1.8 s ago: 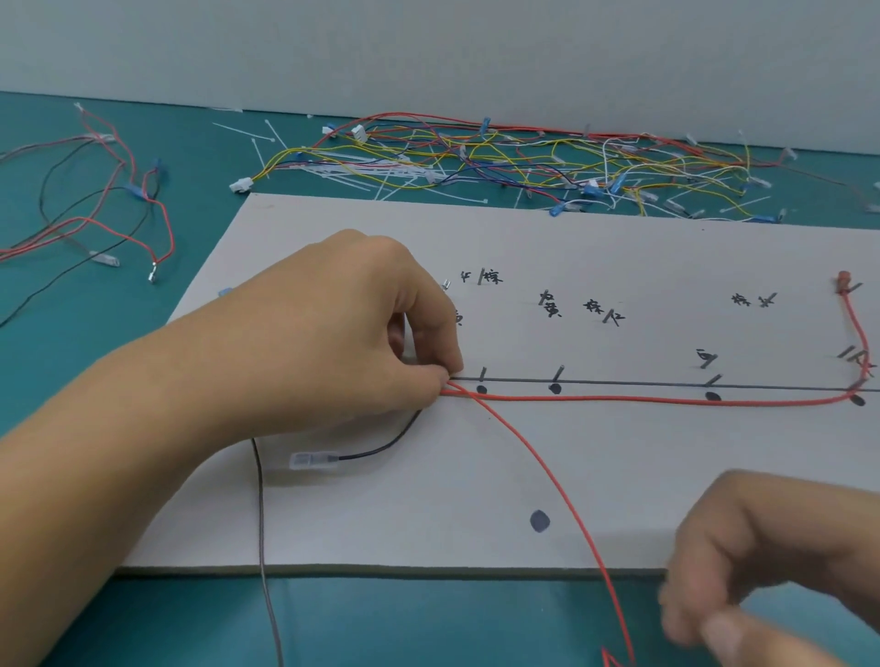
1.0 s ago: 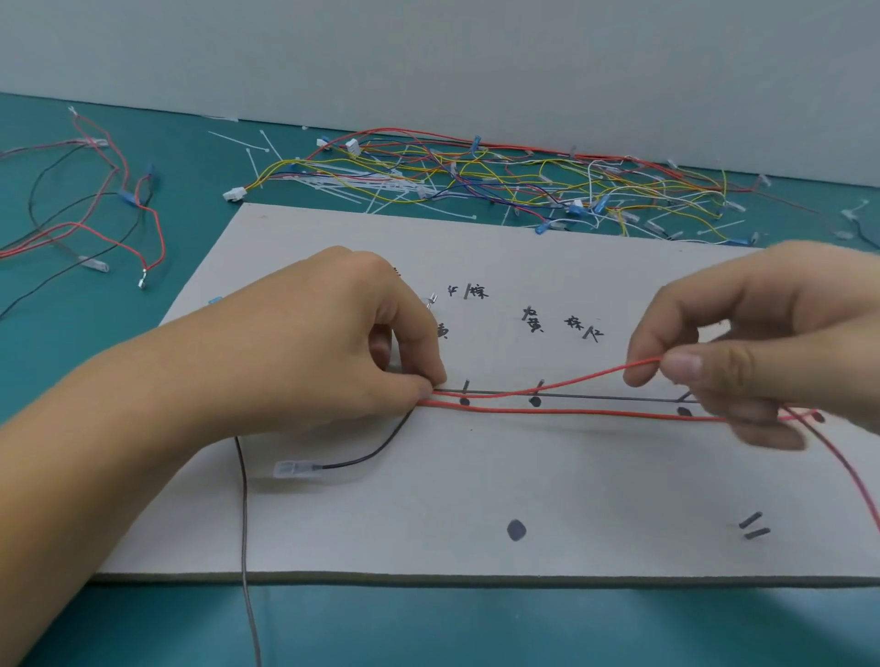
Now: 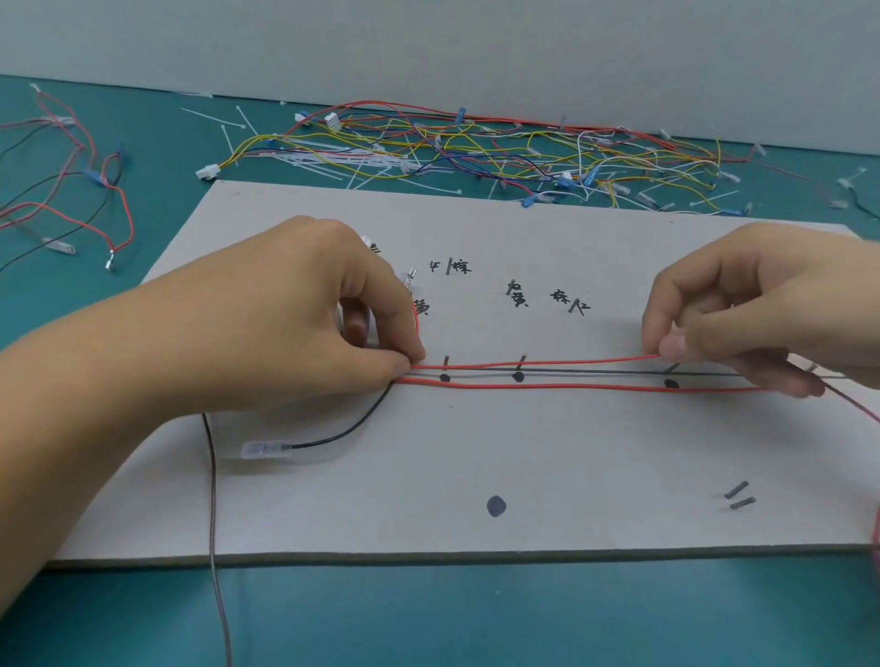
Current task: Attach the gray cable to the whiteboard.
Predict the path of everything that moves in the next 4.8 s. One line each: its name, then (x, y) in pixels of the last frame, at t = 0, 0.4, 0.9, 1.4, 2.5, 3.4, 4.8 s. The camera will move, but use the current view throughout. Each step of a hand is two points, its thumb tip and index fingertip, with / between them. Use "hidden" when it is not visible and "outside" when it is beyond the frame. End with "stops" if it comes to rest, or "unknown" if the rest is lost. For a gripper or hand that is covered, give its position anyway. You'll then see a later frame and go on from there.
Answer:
thin red and gray cable: (633, 359) (632, 373) (630, 373) (642, 370) (552, 366) (629, 377) (635, 387)
left hand: (413, 362)/(433, 358) (412, 364)/(424, 363) (436, 366)/(437, 354) (505, 371)/(513, 343) (422, 362)/(428, 345) (551, 372)/(539, 359) (544, 372)/(553, 361)
right hand: (674, 370)/(667, 364) (656, 386)/(665, 364) (664, 403)/(661, 369) (657, 373)/(649, 355) (591, 373)/(574, 368) (668, 364)/(668, 373) (689, 370)/(704, 304)

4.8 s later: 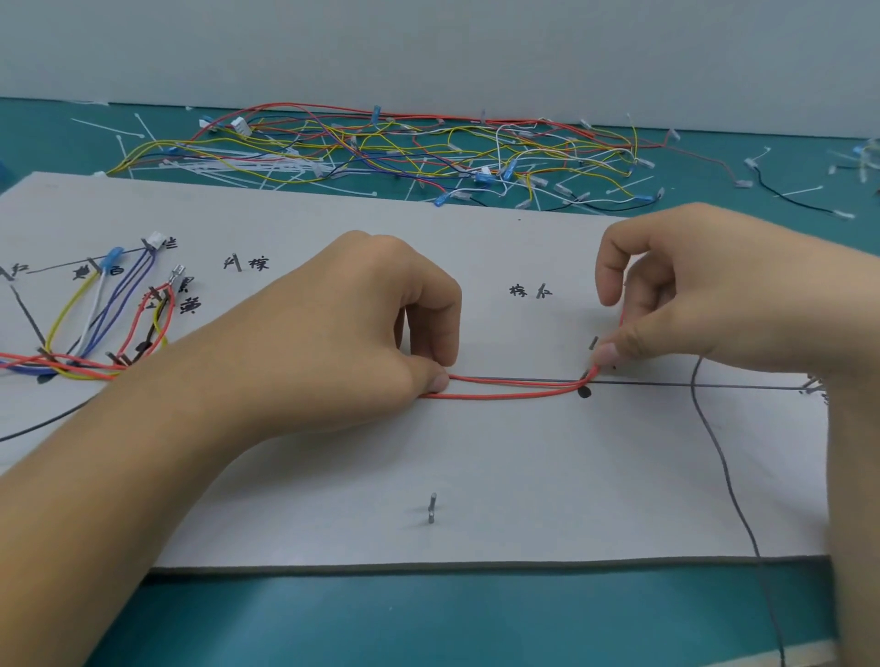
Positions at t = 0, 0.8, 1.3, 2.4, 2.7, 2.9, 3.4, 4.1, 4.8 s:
thin red and gray cable: (529, 384) (544, 402) (549, 375) (552, 393) stops
left hand: (443, 376)/(445, 366) (446, 375)/(443, 365) (445, 373)/(449, 370) (445, 374)/(488, 387) (444, 374)/(492, 389) (444, 374)/(493, 384) (441, 374)/(495, 387) (443, 374)/(491, 384) (446, 369)/(482, 379)
right hand: (580, 362)/(592, 296) (576, 262)/(588, 273) (621, 246)/(608, 256) (589, 276)/(563, 286) (571, 274)/(560, 288) (574, 269)/(558, 278) (544, 267)/(544, 273) (543, 270)/(527, 271) (520, 292)/(521, 273)

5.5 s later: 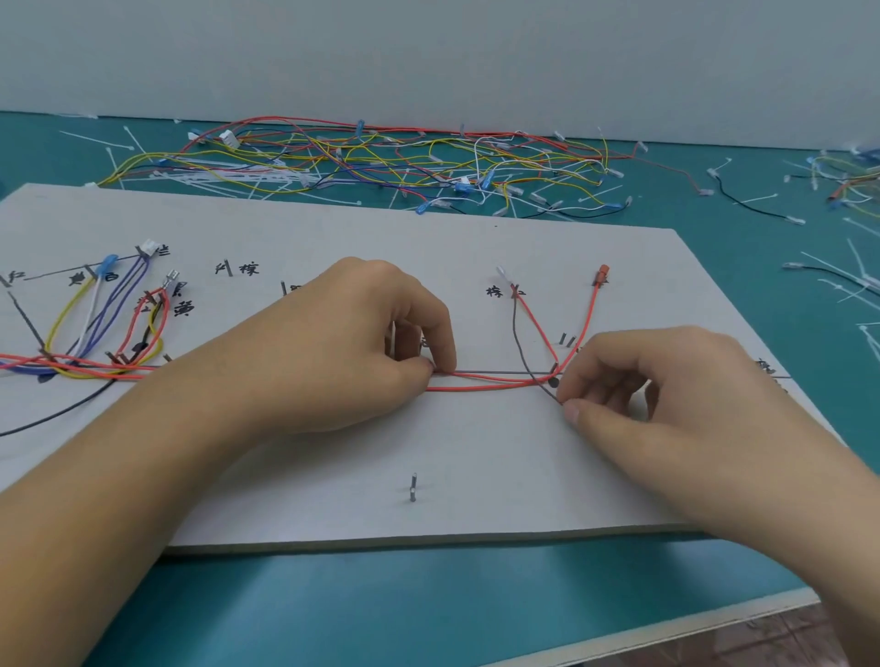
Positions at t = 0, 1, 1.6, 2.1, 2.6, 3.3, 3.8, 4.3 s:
thin red and gray cable: (525, 380) (530, 379) (572, 381) (572, 377) (581, 375) (592, 342) (597, 340) (568, 368)
left hand: (423, 362)/(459, 371) (428, 358)/(457, 349) (562, 368)/(571, 354) (561, 369)/(551, 357) (552, 358)/(555, 362) (537, 357)/(550, 367) (540, 357)/(557, 366) (552, 357)/(556, 364)
right hand: (574, 407)/(573, 417) (626, 387)/(623, 397) (603, 404)/(590, 398) (607, 395)/(609, 406) (637, 376)/(667, 372) (633, 378)/(623, 377) (622, 370)/(608, 372) (566, 346)/(569, 355)

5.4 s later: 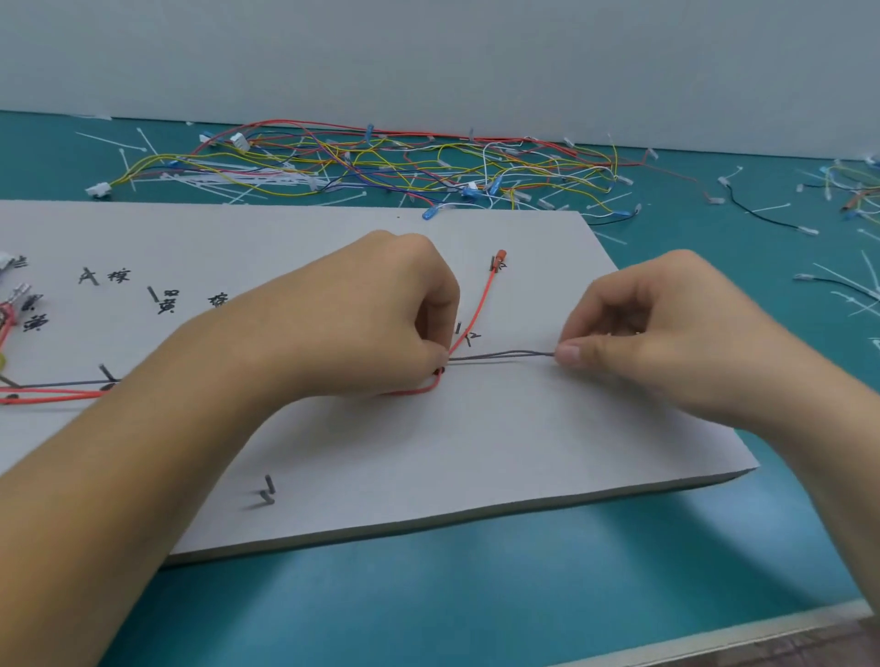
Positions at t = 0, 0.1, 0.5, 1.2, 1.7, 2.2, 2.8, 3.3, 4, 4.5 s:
thin red and gray cable: (467, 359) (468, 357) (476, 356) (452, 362) (452, 361) (443, 341) stops
left hand: (430, 345)/(431, 357) (438, 348)/(434, 355) (446, 356)/(447, 352) (434, 362)/(444, 338) (453, 395)/(432, 348) (451, 375)/(415, 305) (422, 304)/(413, 310) (402, 276)/(402, 277) (397, 309)/(444, 320) (433, 344)/(434, 335)
right hand: (559, 351)/(566, 348) (584, 348)/(592, 344) (629, 332)/(640, 335) (623, 357)/(638, 356) (638, 346)/(644, 343) (640, 342)/(644, 343) (636, 343)/(641, 345) (632, 345)/(635, 345) (660, 344)/(657, 341) (667, 364)/(660, 356)

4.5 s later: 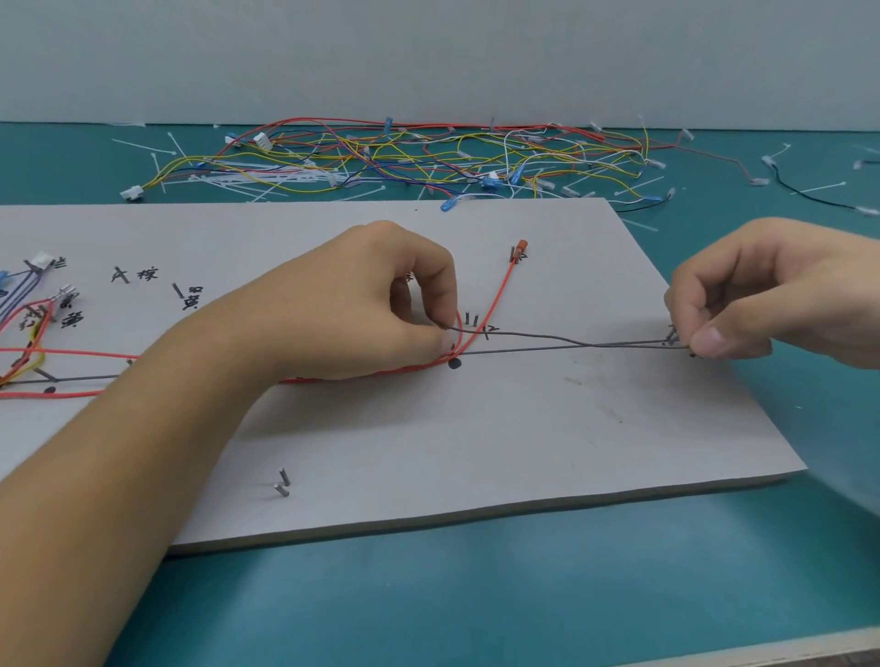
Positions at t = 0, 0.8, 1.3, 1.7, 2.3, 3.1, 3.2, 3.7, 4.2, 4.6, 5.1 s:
thin red and gray cable: (461, 333) (475, 351) (475, 351) (477, 350) (476, 353) (432, 321) (460, 325) (444, 341) (507, 350) (548, 361) (535, 369)
left hand: (448, 337)/(449, 328) (466, 348)/(446, 347) (466, 350)/(451, 346) (467, 350)/(457, 345) (466, 347)/(454, 345) (475, 336)/(449, 308) (458, 303)/(438, 294) (399, 292)/(425, 292) (432, 331)/(496, 296) (236, 320)/(296, 264) (268, 385)/(279, 377)
right hand: (700, 356)/(694, 349) (691, 341)/(682, 337) (697, 342)/(691, 339) (684, 328)/(686, 336) (683, 322)/(642, 317) (457, 316)/(484, 309) (463, 311)/(480, 312) (457, 302)/(477, 313) (520, 315)/(530, 322) (586, 320)/(603, 326) (593, 261)/(578, 253)

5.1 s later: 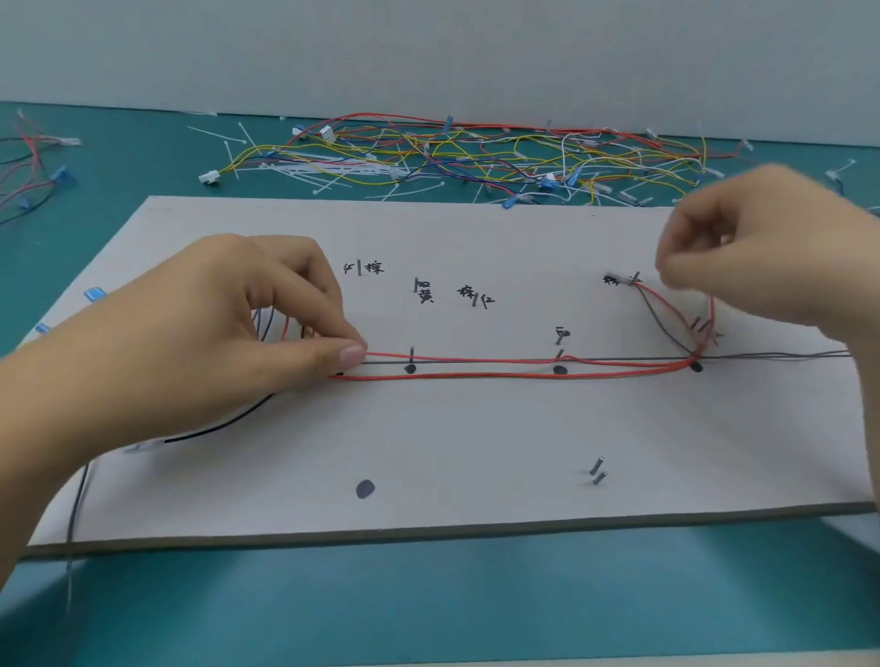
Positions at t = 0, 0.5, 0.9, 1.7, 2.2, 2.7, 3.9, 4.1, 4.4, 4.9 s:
thin red and gray cable: (619, 362) (497, 375) (513, 373) (601, 350) (510, 381) (512, 389) (526, 369) (533, 367) (535, 371) (502, 372)
left hand: (360, 359)/(367, 353) (334, 376)/(348, 356) (317, 363)/(334, 352) (405, 343)/(429, 335) (406, 367)/(420, 365) (405, 364)/(420, 359) (376, 302)/(399, 303) (342, 277)/(354, 271) (335, 282)/(322, 281) (325, 273)/(306, 275)
right hand: (664, 263)/(649, 255) (540, 355)/(559, 352) (552, 349)/(579, 350) (586, 327)/(569, 323) (552, 381)/(535, 384) (546, 389)/(530, 388) (550, 370)/(547, 359) (564, 360)/(546, 352) (561, 361)/(534, 358) (531, 369)/(521, 347)

